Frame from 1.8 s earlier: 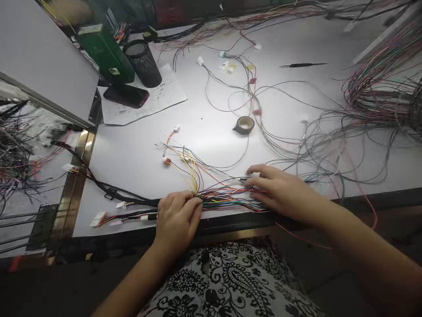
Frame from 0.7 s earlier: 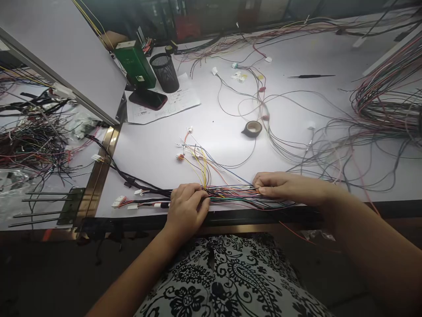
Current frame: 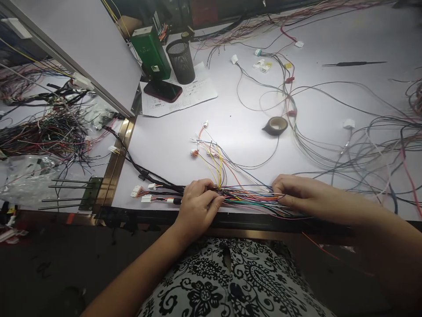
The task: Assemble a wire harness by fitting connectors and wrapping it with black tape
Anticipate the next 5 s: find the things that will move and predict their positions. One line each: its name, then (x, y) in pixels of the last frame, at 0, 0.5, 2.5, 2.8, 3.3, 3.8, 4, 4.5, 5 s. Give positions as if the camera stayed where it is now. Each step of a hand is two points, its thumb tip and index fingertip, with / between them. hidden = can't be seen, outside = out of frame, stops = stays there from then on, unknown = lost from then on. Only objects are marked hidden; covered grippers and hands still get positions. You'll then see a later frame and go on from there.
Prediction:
multicolored wire harness: (241, 197) (244, 197) (222, 193) (215, 194) (220, 194) (224, 194) (223, 194) (199, 190) (196, 193)
white connector with orange wires: (194, 152) (194, 152) (194, 152) (194, 152) (194, 152) (194, 152) (194, 152) (191, 150) (185, 176)
left hand: (220, 197)/(220, 200) (220, 199)/(219, 198) (214, 202)/(221, 196) (201, 184)/(204, 181) (203, 181)/(206, 181) (213, 191)/(222, 190) (215, 193)/(223, 192) (192, 156)/(195, 151) (179, 175)/(190, 175)
right hand: (279, 199)/(284, 204) (281, 197)/(285, 203) (232, 195)/(233, 196) (216, 212)/(209, 211) (235, 204)/(228, 204) (227, 217)/(217, 212) (231, 189)/(236, 192) (206, 178)/(203, 175) (202, 182)/(200, 186)

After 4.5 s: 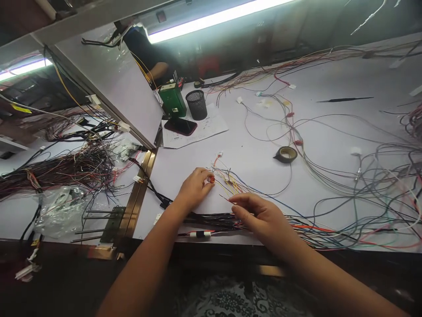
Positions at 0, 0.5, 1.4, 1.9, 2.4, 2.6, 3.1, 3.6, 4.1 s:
multicolored wire harness: (228, 221) (224, 224) (274, 227) (255, 223) (256, 224) (255, 225) (257, 224) stops
white connector with orange wires: (210, 178) (209, 206) (215, 215) (199, 209) (194, 212) stops
left hand: (213, 185)/(215, 180) (207, 205)/(215, 205) (218, 218)/(225, 219) (199, 209)/(204, 206) (193, 212)/(201, 209) stops
right hand: (234, 208)/(229, 205) (229, 212)/(227, 216) (222, 220)/(223, 228) (280, 198)/(281, 204) (255, 204)/(259, 207) (265, 200)/(266, 203) (292, 205)/(295, 209) (272, 207)/(273, 210) (295, 219)/(299, 224)

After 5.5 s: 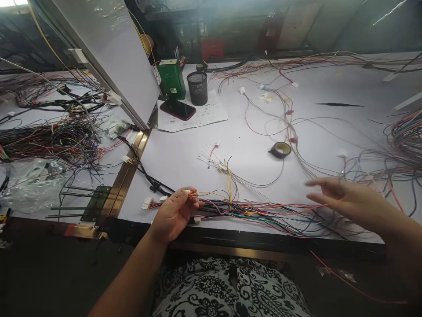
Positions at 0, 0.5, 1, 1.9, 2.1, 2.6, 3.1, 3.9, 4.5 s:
multicolored wire harness: (245, 211) (245, 212) (240, 213) (236, 215) (237, 214) (237, 214) (238, 211) stops
white connector with orange wires: (189, 193) (190, 192) (196, 190) (211, 200) (213, 201) (213, 203) (212, 204) (211, 206) (212, 208)
left hand: (186, 192)/(194, 191) (188, 192)/(195, 189) (195, 189)/(201, 187) (209, 197)/(217, 205) (210, 198)/(218, 205) (212, 201)/(218, 208) (214, 201)/(219, 207) (208, 203)/(215, 208) (212, 208)/(217, 206)

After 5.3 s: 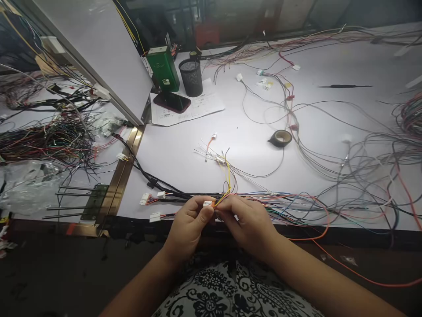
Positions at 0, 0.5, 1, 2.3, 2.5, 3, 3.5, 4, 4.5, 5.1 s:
multicolored wire harness: (247, 202) (249, 200) (243, 205) (246, 204) (247, 203) (241, 208) (243, 212) (242, 205) (243, 204) (244, 208)
white connector with orange wires: (208, 204) (207, 206) (198, 206) (218, 192) (227, 188) (204, 210) (215, 233) (212, 212) (216, 200) (218, 208)
left hand: (210, 207)/(213, 204) (208, 206)/(212, 206) (194, 205)/(207, 207) (234, 199)/(231, 184) (239, 195)/(239, 185) (224, 212)/(218, 216) (229, 233)/(225, 237) (218, 209)/(222, 208) (222, 199)/(224, 198) (223, 201)/(228, 203)
right hand: (221, 210)/(218, 215) (220, 211)/(217, 214) (255, 198)/(251, 199) (265, 211)/(260, 212) (266, 211)/(258, 211) (251, 199)/(243, 204) (252, 207)/(253, 212) (254, 206)/(251, 207) (257, 202)/(254, 200) (251, 202)/(250, 205)

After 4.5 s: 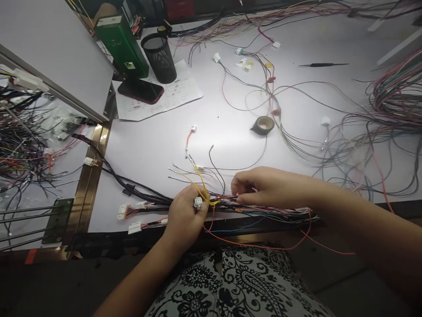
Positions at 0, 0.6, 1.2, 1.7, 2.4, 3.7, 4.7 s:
multicolored wire harness: (228, 203) (229, 207) (231, 208) (231, 209) (234, 213) (237, 209) (232, 210)
white connector with orange wires: (198, 203) (202, 212) (203, 211) (203, 209) (209, 211) (218, 208) (203, 203)
left hand: (205, 200)/(207, 199) (207, 203)/(211, 204) (205, 204)/(209, 210) (205, 203)/(210, 208) (211, 202)/(218, 198) (220, 198)/(220, 197) (213, 197)/(218, 199)
right hand: (241, 200)/(238, 199) (235, 200)/(235, 203) (236, 197)/(236, 202) (237, 200)/(230, 203) (229, 198)/(232, 204) (226, 196)/(229, 202) (233, 196)/(227, 198)

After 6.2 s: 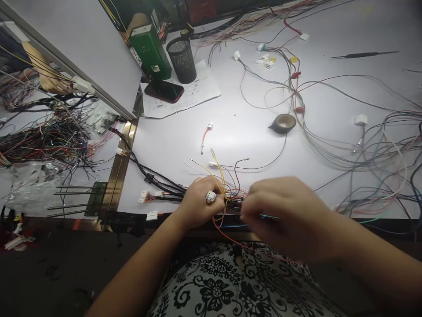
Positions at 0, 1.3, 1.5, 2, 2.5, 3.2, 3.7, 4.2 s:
multicolored wire harness: (236, 205) (243, 208) (242, 207) (233, 203) (220, 209) (191, 209) (198, 208) (198, 210)
white connector with orange wires: (210, 196) (228, 200) (218, 197) (206, 188) (195, 191) (179, 196) (187, 197) (192, 196)
left hand: (219, 196)/(222, 198) (228, 197)/(229, 197) (227, 194)/(227, 197) (215, 189)/(222, 183) (221, 188)/(225, 183) (173, 181)/(185, 193) (179, 184)/(192, 197) (184, 185)/(195, 195)
right hand: (243, 212)/(243, 217) (235, 194)/(243, 202) (239, 193)/(242, 198) (236, 180)/(238, 185) (213, 197)/(200, 197) (199, 200)/(200, 203) (211, 201)/(211, 207) (203, 199)/(208, 204)

